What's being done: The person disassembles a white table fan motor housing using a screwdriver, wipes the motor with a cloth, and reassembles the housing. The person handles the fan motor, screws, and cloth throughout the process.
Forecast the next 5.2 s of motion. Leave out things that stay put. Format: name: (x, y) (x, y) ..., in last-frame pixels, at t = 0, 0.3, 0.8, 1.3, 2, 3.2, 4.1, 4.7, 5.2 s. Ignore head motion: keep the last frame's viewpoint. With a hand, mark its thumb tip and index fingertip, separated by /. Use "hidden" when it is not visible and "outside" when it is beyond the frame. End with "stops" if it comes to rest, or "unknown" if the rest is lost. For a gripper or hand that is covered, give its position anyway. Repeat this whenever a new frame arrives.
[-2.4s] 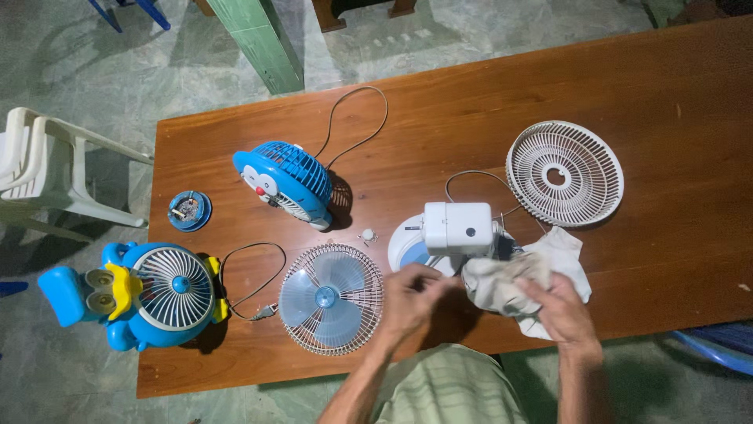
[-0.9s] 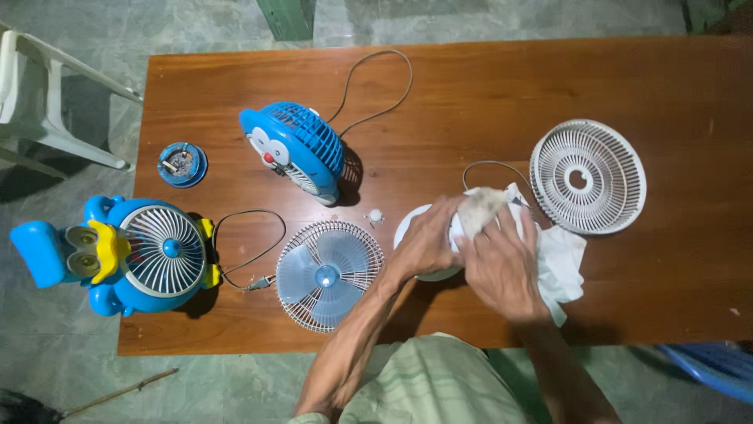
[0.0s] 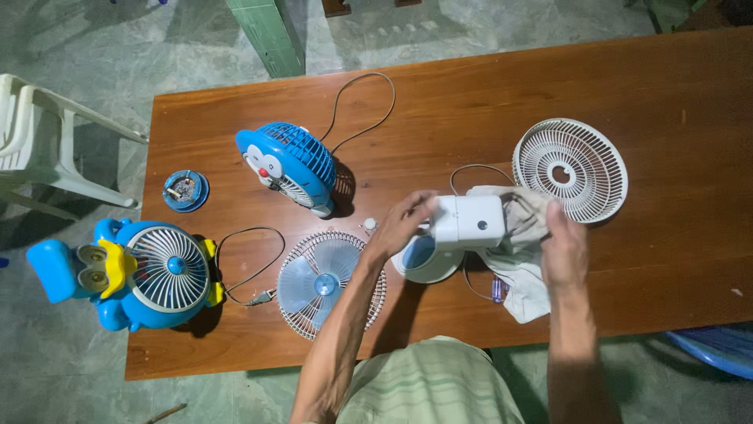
white table fan body (motor housing and base): (459, 226) (454, 221) (440, 220) (418, 234) (458, 230) (427, 220) (448, 212) (445, 214) (443, 223)
white printed cloth: (521, 241) (531, 238) (511, 237) (482, 223) (541, 228) (527, 242) (520, 224) (515, 238) (620, 245)
left hand: (435, 202)/(439, 192) (443, 198)/(447, 200) (426, 183)/(439, 207) (410, 182)/(439, 194) (459, 225)/(449, 212) (429, 215)/(419, 191) (465, 236)/(439, 188) (460, 240)/(433, 196) (456, 247)/(434, 203)
right hand: (553, 199)/(524, 199) (491, 224)/(489, 219) (444, 232)/(458, 221) (427, 227)/(434, 211) (626, 208)/(594, 186) (609, 237)/(581, 215) (592, 202)/(555, 195) (575, 215)/(564, 212) (695, 199)/(668, 193)

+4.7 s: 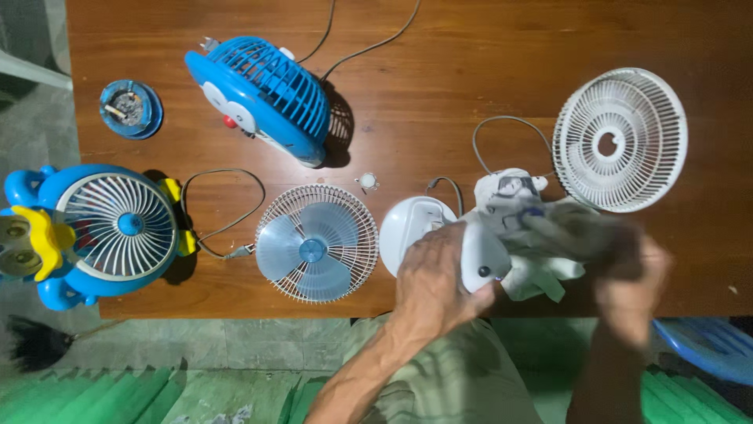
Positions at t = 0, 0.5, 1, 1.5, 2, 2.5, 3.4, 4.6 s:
white table fan body (motor housing and base): (474, 247) (470, 256) (487, 267) (460, 262) (530, 255) (538, 252) (522, 270) (476, 211)
white printed cloth: (541, 233) (662, 265) (606, 245) (598, 253) (598, 253) (598, 253) (598, 253) (581, 247)
left hand: (487, 287)/(462, 224) (480, 289)/(461, 229) (487, 291)/(441, 245) (481, 284)/(424, 244) (536, 288)/(502, 231) (533, 288)/(515, 218) (528, 314)/(492, 248) (494, 252)/(454, 219)
right hand: (627, 236)/(614, 223) outside (550, 243)/(565, 224) (504, 247)/(468, 224) (612, 259)/(549, 206) (622, 263)/(580, 208) (609, 249)/(561, 222) (631, 240)/(636, 232)

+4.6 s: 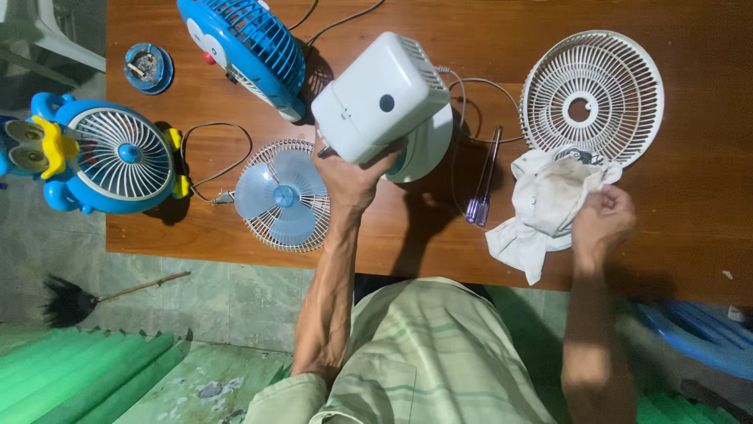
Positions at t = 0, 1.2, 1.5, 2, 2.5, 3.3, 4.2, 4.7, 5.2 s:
white table fan body (motor housing and base): (384, 106) (442, 175) (428, 187) (425, 189) (433, 184) (436, 181) (443, 170) stops
white printed cloth: (548, 207) (545, 201) (544, 206) (462, 226) stops
left hand: (402, 149)/(366, 115) (441, 210)/(424, 142) (424, 223)/(417, 160) (417, 222)/(411, 156) (421, 219)/(416, 151) (424, 212)/(414, 145) (434, 205)/(414, 137) (434, 201)/(399, 136) (436, 199)/(402, 137)
right hand: (594, 196)/(602, 189) (553, 210)/(560, 199) (503, 199)/(527, 175) (483, 194)/(475, 167) (492, 182)/(477, 165) (503, 177)/(482, 157) (510, 154)/(477, 146) (500, 148)/(466, 147) (502, 141)/(468, 141)

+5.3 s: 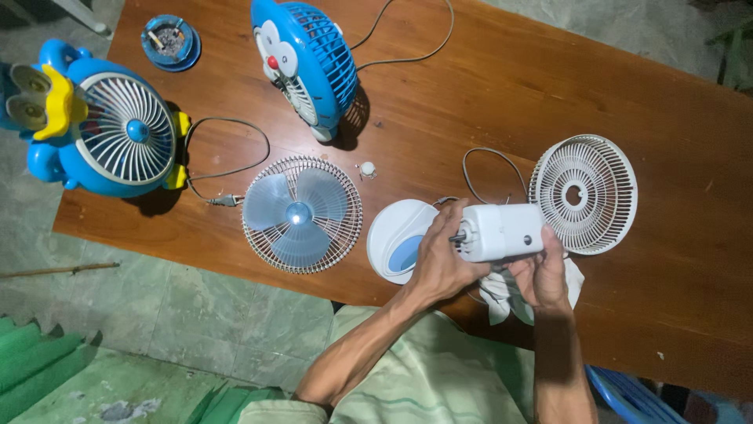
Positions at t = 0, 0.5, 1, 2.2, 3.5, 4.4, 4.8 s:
white table fan body (motor housing and base): (491, 233) (473, 236) (473, 238) (473, 203) (492, 214) stops
purple-handled screwdriver: hidden hidden hidden hidden (544, 235) (516, 252) (512, 247)
left hand: (487, 266)/(462, 198) (479, 265)/(454, 200) (477, 265)/(453, 202) (476, 234)/(459, 177) (482, 252)/(469, 167) (477, 244)/(462, 171) (477, 239)/(468, 169)
right hand: (548, 226)/(514, 216) (532, 233)/(503, 225) (516, 241)/(496, 238) (584, 198)/(545, 197) (570, 213)/(552, 210) (533, 265)/(526, 256) (528, 257)/(519, 250)

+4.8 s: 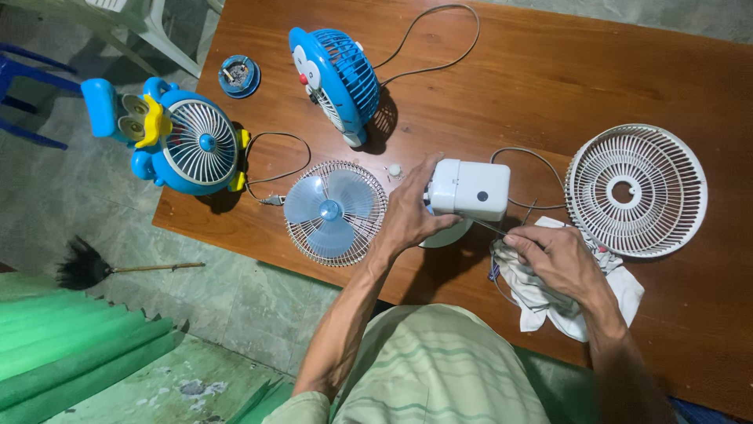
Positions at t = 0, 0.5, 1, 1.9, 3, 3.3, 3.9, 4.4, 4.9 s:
white table fan body (motor housing and base): (464, 194) (463, 191) (463, 193) (462, 192) (448, 201) (446, 204) (445, 204) stops
purple-handled screwdriver: (499, 232) (496, 231) (495, 232) (560, 200) (499, 240) (508, 241) stops
left hand: (458, 222)/(441, 154) (457, 218)/(441, 152) (456, 218)/(440, 153) (454, 201)/(397, 172) (453, 203)/(420, 183) (451, 202)/(425, 182) (451, 204)/(424, 185) (451, 206)/(420, 188) (446, 205)/(436, 182)
right hand: (512, 240)/(508, 236) (507, 240)/(502, 237) (504, 241)/(501, 237) (560, 189)/(527, 184) (522, 270)/(515, 242) (526, 276)/(522, 249) (525, 277)/(514, 249) (529, 275)/(524, 250) (536, 279)/(525, 249)

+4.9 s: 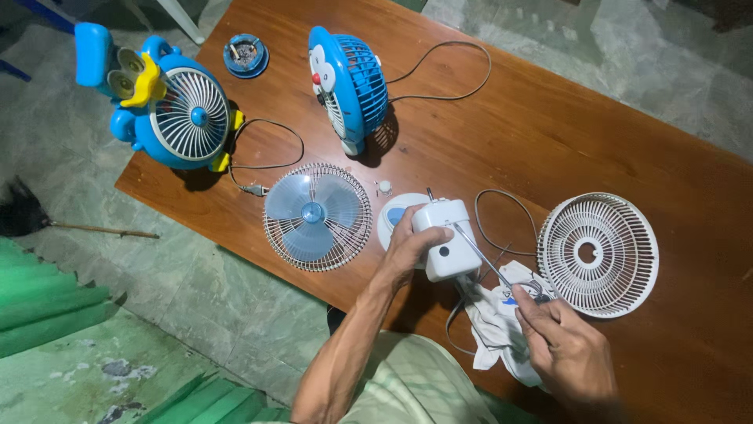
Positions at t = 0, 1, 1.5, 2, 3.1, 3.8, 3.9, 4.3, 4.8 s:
purple-handled screwdriver: (505, 281) (534, 239) (535, 223) (490, 289) (530, 201) (542, 196) (557, 207) (507, 264) (474, 297)
left hand: (447, 231)/(437, 206) (445, 232)/(435, 206) (447, 231)/(436, 205) (445, 231)/(435, 206) (445, 235)/(432, 208) (448, 233)/(434, 205) (448, 234)/(434, 206) (445, 235)/(392, 206) (462, 257)/(394, 215)
right hand: (521, 322)/(516, 291) (560, 262)/(539, 240) (575, 235)/(579, 228) (496, 333)/(496, 296) (554, 210)/(544, 202) (550, 204)/(578, 192) (563, 221)/(590, 213) (505, 263)/(503, 260) (476, 307)/(475, 292)

